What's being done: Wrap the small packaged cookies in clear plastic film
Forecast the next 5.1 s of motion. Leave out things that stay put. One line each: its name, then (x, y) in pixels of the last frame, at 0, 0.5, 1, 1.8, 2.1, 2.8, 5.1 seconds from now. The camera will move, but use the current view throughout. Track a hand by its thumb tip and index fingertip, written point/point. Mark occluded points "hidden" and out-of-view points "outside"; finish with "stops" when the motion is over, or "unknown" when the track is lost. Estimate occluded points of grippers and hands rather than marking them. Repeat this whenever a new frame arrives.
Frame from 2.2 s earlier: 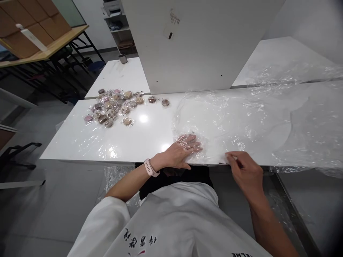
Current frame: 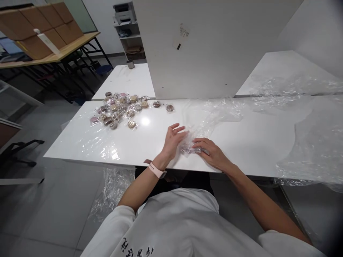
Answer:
clear plastic film sheet: (201, 125) (205, 125) (208, 121) (213, 128) (208, 125) (206, 130) (241, 89)
pair of packaged brown cookies: (190, 148) (197, 151) (204, 143) (202, 147) (206, 137) (205, 130) (241, 89)
left hand: (184, 134)/(180, 125) (199, 159)/(200, 146) (203, 135)/(201, 133) (208, 153)/(206, 143) (210, 131)/(199, 132) (199, 127)/(199, 124) (203, 127)/(205, 123)
right hand: (198, 150)/(192, 149) (203, 156)/(200, 152) (205, 146)/(204, 138) (211, 149)/(205, 146) (210, 139)/(211, 134) (206, 126)/(209, 130) (274, 96)/(290, 86)

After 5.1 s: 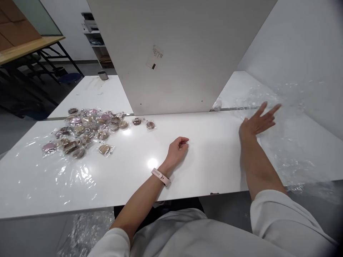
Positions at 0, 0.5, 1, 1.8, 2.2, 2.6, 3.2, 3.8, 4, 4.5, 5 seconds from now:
clear plastic film sheet: (273, 125) (245, 135) (173, 182) (177, 189) (185, 194) (174, 160) (176, 166) (187, 166) (187, 166) (187, 166) (179, 155)
packaged dark brown cookie: (137, 121) (137, 121) (137, 121) (137, 121) (137, 121) (137, 121) hidden hidden hidden (136, 138) (125, 138)
packaged brown cookie: (151, 125) (151, 125) (151, 125) (151, 125) (151, 125) (151, 125) (151, 125) (153, 124) (149, 127) (141, 136) (129, 137)
left hand: (186, 146)/(188, 142) (183, 139)/(192, 145) (155, 178)/(155, 168) (122, 182)/(138, 166) (126, 183)/(114, 152) (132, 134)/(126, 120) (142, 133)/(144, 129) (159, 130)/(154, 121) (156, 133)/(151, 128) (144, 143)/(142, 131) (130, 139)/(132, 133)
right hand: (242, 112)/(252, 104) (253, 148)/(253, 145) (191, 184)/(184, 161) (213, 169)/(211, 168) (231, 160)/(231, 158) (215, 126)/(210, 123) (186, 153)/(188, 157) (199, 147)/(194, 138) (199, 147)/(195, 137) (199, 147)/(195, 137) (192, 139)/(190, 130)

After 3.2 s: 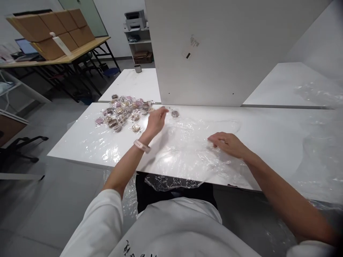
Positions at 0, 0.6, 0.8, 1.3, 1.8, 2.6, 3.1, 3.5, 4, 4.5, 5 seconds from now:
clear plastic film sheet: (196, 151) (207, 153) (207, 153) (207, 153) (199, 144) (197, 143) (196, 145) (195, 141) (191, 139) stops
packaged dark brown cookie: hidden hidden hidden (162, 122) (153, 121) (169, 139) (189, 160) (189, 160) (189, 160) (187, 154) (183, 151)
packaged brown cookie: (175, 114) (178, 113) (173, 115) (166, 121) (155, 121) (176, 138) (195, 154) (195, 154) (195, 154) (195, 153) (195, 149)
left hand: (169, 117)/(171, 114) (183, 118)/(179, 110) (179, 121)/(175, 116) (168, 128)/(167, 117) (156, 123)/(158, 119) (204, 163)/(211, 154) (165, 175)/(171, 169) (159, 155)/(159, 157) (177, 161)/(186, 151) (183, 151)/(185, 146) (180, 154)/(182, 146)
right hand: (208, 141)/(208, 146) (222, 140)/(218, 131) (222, 140)/(218, 131) (223, 140)/(219, 130) (216, 131)/(214, 123) (216, 190)/(207, 171) (226, 189)/(217, 184) (231, 165)/(226, 165) (217, 148)/(218, 152) (201, 153)/(194, 149) (200, 156)/(196, 146)

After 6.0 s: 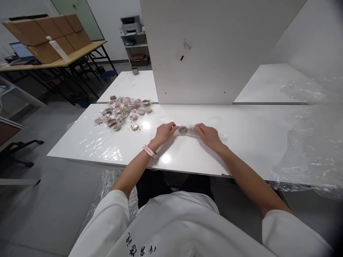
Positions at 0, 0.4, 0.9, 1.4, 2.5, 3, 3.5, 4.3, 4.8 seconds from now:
clear plastic film sheet: (188, 131) (192, 128) (204, 126) (208, 128) (189, 127) (189, 127) (253, 86) (249, 95) (249, 95)
packaged dark brown cookie: (183, 130) (184, 126) (194, 125) (190, 126) (186, 126) (187, 126) (253, 85) (249, 95) (249, 95)
packaged brown cookie: (192, 131) (191, 128) (198, 127) (195, 129) (194, 129) (191, 130) (255, 88) (250, 96) (250, 96)
clear plastic film sheet: hidden hidden hidden hidden hidden hidden (307, 146) (327, 163) (215, 150)
left hand: (177, 127)/(176, 129) (176, 132)/(176, 131) (192, 132)/(195, 124) (194, 133)/(199, 128) (186, 127)/(185, 126) (185, 123)/(183, 120) (181, 122)/(184, 121) unknown
right hand: (195, 129)/(194, 128) (189, 132)/(185, 127) (194, 133)/(191, 132) (232, 126)/(233, 127) (194, 127)/(192, 125) (192, 134)/(188, 126) (246, 91)/(253, 89) (264, 158)/(271, 149) (199, 180)/(185, 160)

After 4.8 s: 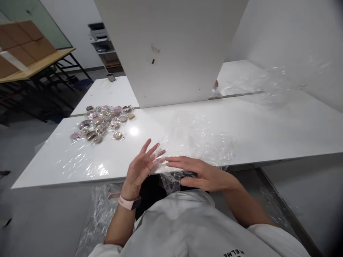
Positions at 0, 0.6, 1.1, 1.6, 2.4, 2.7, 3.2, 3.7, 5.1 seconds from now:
clear plastic film sheet: (196, 146) (176, 160) (190, 144) (180, 144) (180, 144) (180, 144) (179, 140) (192, 140) (176, 130)
pair of packaged golden cookies: (118, 136) (118, 136) (118, 136) (111, 131) (167, 141) (172, 145) (178, 152) (178, 152) (179, 145)
left hand: (151, 152)/(154, 139) (161, 145)/(161, 138) (153, 138)/(151, 125) (128, 129)/(121, 122) (172, 136)/(171, 134) (190, 165)/(187, 143) (126, 173)/(126, 170) (193, 165)/(198, 160) (173, 144)/(172, 145)
right hand: (183, 179)/(168, 162) (194, 141)/(191, 136) (216, 114)/(211, 105) (181, 135)/(178, 127) (182, 135)/(177, 127) (182, 134)/(178, 126) (204, 176)/(200, 162) (226, 164)/(223, 156) (174, 135)/(168, 134)

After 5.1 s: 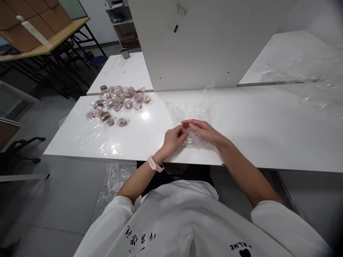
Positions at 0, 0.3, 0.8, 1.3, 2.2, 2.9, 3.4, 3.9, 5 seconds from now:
clear plastic film sheet: (192, 120) (192, 120) (186, 127) (182, 126) (187, 127) (181, 117) (188, 111) (255, 71) (237, 79)
pair of packaged golden cookies: (192, 137) (193, 140) (192, 142) (191, 140) (188, 129) (184, 121) (189, 111) (255, 71) (237, 79)
clear plastic film sheet: hidden hidden hidden hidden hidden (326, 86) (326, 86) (326, 86) (214, 132)
left hand: (186, 135)/(184, 136) (187, 138)/(186, 136) (185, 143)/(191, 138) (185, 138)/(189, 139) (184, 126)/(184, 126) (176, 106)/(177, 107) (175, 109)/(177, 108) (176, 109)/(179, 108) (165, 104)/(165, 105)
right hand: (190, 126)/(182, 124) (208, 126)/(210, 126) (190, 137)/(186, 141) (195, 142)/(191, 141) (187, 127)/(190, 131) (183, 123)/(183, 120) (191, 123)/(187, 113) (251, 73)/(257, 67) (191, 168)/(180, 164)

